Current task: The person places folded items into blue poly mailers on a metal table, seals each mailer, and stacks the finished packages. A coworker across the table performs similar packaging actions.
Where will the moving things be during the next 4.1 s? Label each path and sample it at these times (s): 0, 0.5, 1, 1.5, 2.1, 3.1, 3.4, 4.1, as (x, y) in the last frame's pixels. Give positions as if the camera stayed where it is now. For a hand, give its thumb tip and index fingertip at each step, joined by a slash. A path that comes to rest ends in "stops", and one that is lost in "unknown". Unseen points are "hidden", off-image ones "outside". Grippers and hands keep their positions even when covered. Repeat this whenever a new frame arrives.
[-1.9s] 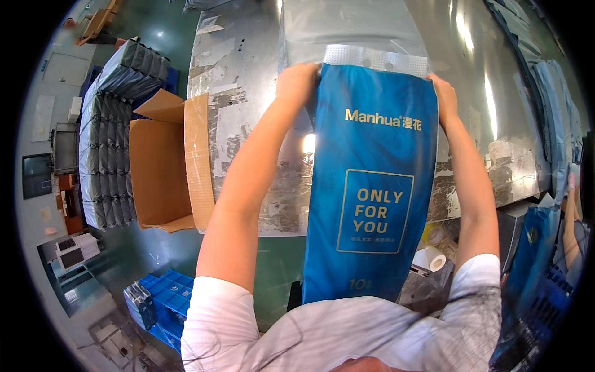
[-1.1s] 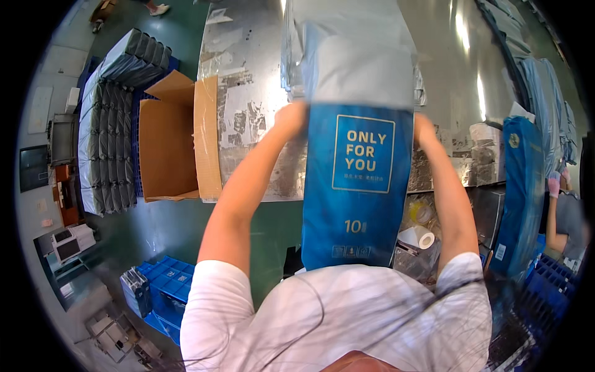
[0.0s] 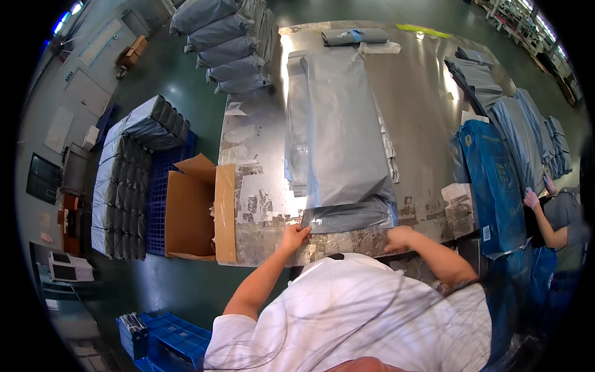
gray poly mailer: (346, 135) (348, 136) (349, 137) (348, 137) (350, 131) (342, 153) (322, 150) (246, 136)
left hand: (311, 228)/(308, 235) (310, 230)/(313, 233) (309, 230)/(310, 235) (306, 231)/(308, 234) (302, 213)/(309, 209) (307, 197)/(305, 194) (282, 195)/(281, 183) (259, 167)/(251, 150)
right hand: (386, 247)/(395, 247) (333, 217)/(333, 215) (369, 224)/(367, 226) (376, 235)/(377, 236) (400, 208)/(396, 203) (387, 184)/(376, 188) (353, 199)/(355, 184) (316, 221)/(316, 213)

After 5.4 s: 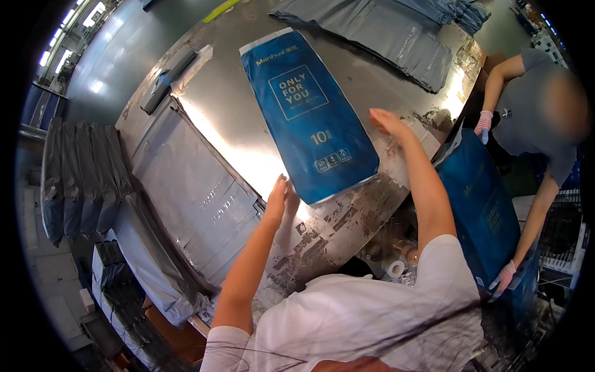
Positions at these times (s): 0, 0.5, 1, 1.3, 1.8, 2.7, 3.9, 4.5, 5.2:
blue Manhua tissue pack: (309, 116) (311, 121) (295, 180) (299, 202) (293, 201) (249, 252) hidden hidden hidden
gray poly mailer: (191, 191) (191, 191) (191, 191) (191, 191) (191, 191) (170, 176) (237, 221) (212, 209) (217, 219)
left hand: (282, 184)/(282, 177) (309, 206)/(309, 207) (234, 242)/(242, 245) (238, 277)/(242, 278) (246, 313)/(245, 313) (179, 236)/(179, 229) (266, 316)/(265, 315) (250, 297)/(251, 303) (247, 305)/(250, 301)
right hand: (368, 111)/(368, 111) (368, 179)/(364, 180) (377, 217)/(373, 221) (396, 199)/(371, 203) (331, 195)/(311, 194) (254, 193)/(248, 188) (331, 277)/(332, 272) (339, 273)/(348, 272) (362, 276)/(359, 271)

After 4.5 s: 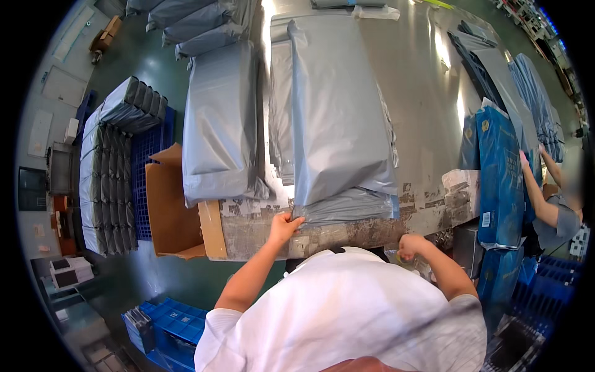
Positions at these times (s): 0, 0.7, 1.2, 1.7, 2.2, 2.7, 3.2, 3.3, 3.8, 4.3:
gray poly mailer: (339, 116) (343, 125) (337, 110) (331, 100) (335, 99) (230, 75) (209, 110) (207, 119) stops
blue Manhua tissue pack: (500, 177) (500, 177) (500, 177) (500, 177) (500, 177) (500, 177) (500, 177) (500, 177) (499, 171) (452, 130)
left hand: (301, 219)/(297, 226) (292, 225)/(296, 223) (288, 202)/(295, 195) (283, 152)/(283, 167) (291, 123)/(295, 122) (171, 170)/(180, 144) (166, 161)/(177, 162) (171, 180)/(179, 182) (311, 234)/(303, 239) (395, 123)/(394, 123)
right hand: (394, 246)/(401, 249) (405, 261)/(404, 255) (394, 188)/(395, 184) (380, 152)/(382, 168) (380, 114)/(369, 116) (280, 140)/(285, 107) (250, 139)/(257, 133) (306, 142)/(308, 138) (490, 177)/(489, 177) (466, 173)/(463, 174)

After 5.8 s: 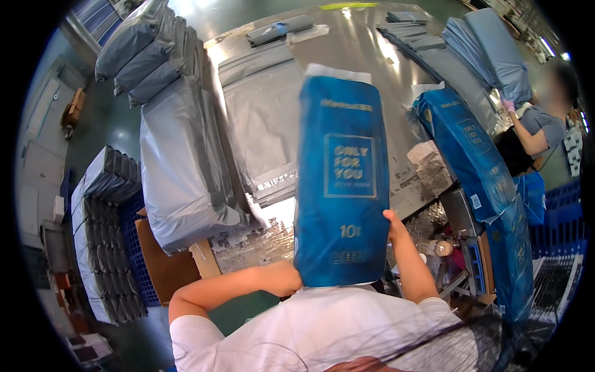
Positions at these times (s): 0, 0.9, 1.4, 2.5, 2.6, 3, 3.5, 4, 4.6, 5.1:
blue Manhua tissue pack: (342, 181) (321, 212) (321, 209) hidden hidden hidden hidden hidden hidden hidden
gray poly mailer: (262, 130) (273, 108) (284, 118) (300, 128) (300, 134) (299, 136) (305, 139) (301, 138) (303, 157) (291, 153)
left hand: (291, 290)/(292, 288) (251, 152)/(252, 151) (262, 168)/(262, 164) (283, 227)/(278, 228) (288, 231)/(284, 235) (289, 237)/(290, 240) (276, 248)/(275, 245) (271, 226)/(274, 220) (280, 229)/(280, 232) (273, 219)/(258, 199)
right hand: (384, 210)/(371, 197) (337, 137)/(332, 131) (340, 133)/(338, 128) (371, 194)/(375, 196) (373, 209)/(382, 212) (287, 232)/(289, 227) (420, 273)/(419, 268) (371, 193)/(370, 190) (357, 200)/(360, 202) (351, 191)/(338, 185)

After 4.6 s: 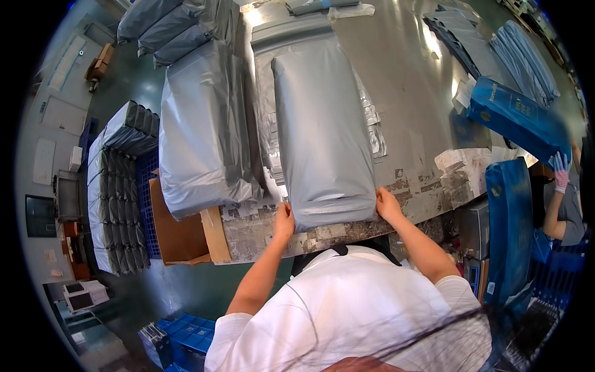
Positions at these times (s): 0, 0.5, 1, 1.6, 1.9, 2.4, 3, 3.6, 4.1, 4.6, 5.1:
gray poly mailer: (325, 138) (313, 136) (179, 121) stops
blue Manhua tissue pack: (509, 228) (509, 228) (509, 228) (494, 151) (487, 115) (470, 103) (504, 135) (440, 214) (323, 213) (310, 133) (303, 96)
gray poly mailer: hidden hidden (315, 99) (315, 99) (315, 99) (315, 99) (315, 99) (315, 99) (315, 99) (301, 71) (300, 64)
left hand: (291, 207)/(290, 210) (283, 205)/(271, 180) (139, 183)/(152, 174) (280, 251)/(277, 254) (365, 179)/(360, 182) (402, 163)/(402, 166) (439, 125)/(441, 135) (357, 276)/(353, 275) (287, 221)/(289, 220) (276, 111)/(275, 108) (270, 116)/(274, 117)
right hand: (373, 192)/(376, 194) (368, 187)/(356, 176) (196, 147)/(213, 123) (485, 175)/(491, 178) (462, 125)/(465, 128) (468, 189)/(460, 185) (507, 191)/(498, 195) (452, 208)/(434, 198) (370, 200)/(372, 181) (359, 94)/(356, 91) (352, 98)/(352, 98)

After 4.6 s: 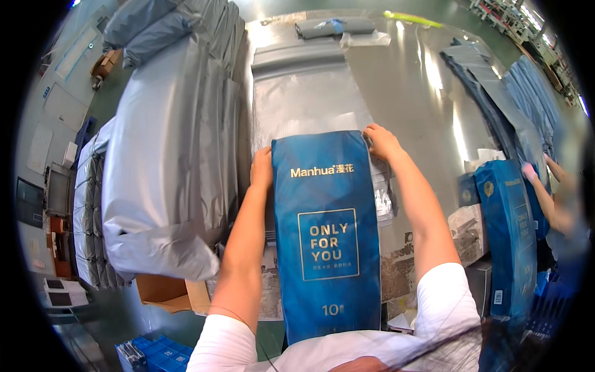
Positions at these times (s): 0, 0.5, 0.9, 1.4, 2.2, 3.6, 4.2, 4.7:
blue Manhua tissue pack: (327, 237) (326, 221) (337, 272) (343, 296) hidden hidden hidden hidden
gray poly mailer: (307, 107) (307, 98) (323, 168) (337, 187) (346, 180) (342, 196) (338, 186) (252, 181)
left hand: (274, 154)/(273, 149) (266, 159)/(270, 159) (284, 260)/(283, 258) (294, 273)/(292, 272) (298, 289)/(295, 295) (263, 277)/(264, 281) (287, 240)/(285, 230) (208, 345)/(169, 276)
right hand: (371, 139)/(368, 136) (364, 144)/(363, 144) (384, 250)/(387, 249) (390, 282)/(391, 280) (405, 307)/(413, 305) (419, 258)/(419, 265) (393, 225)/(381, 218) (355, 267)/(337, 232)

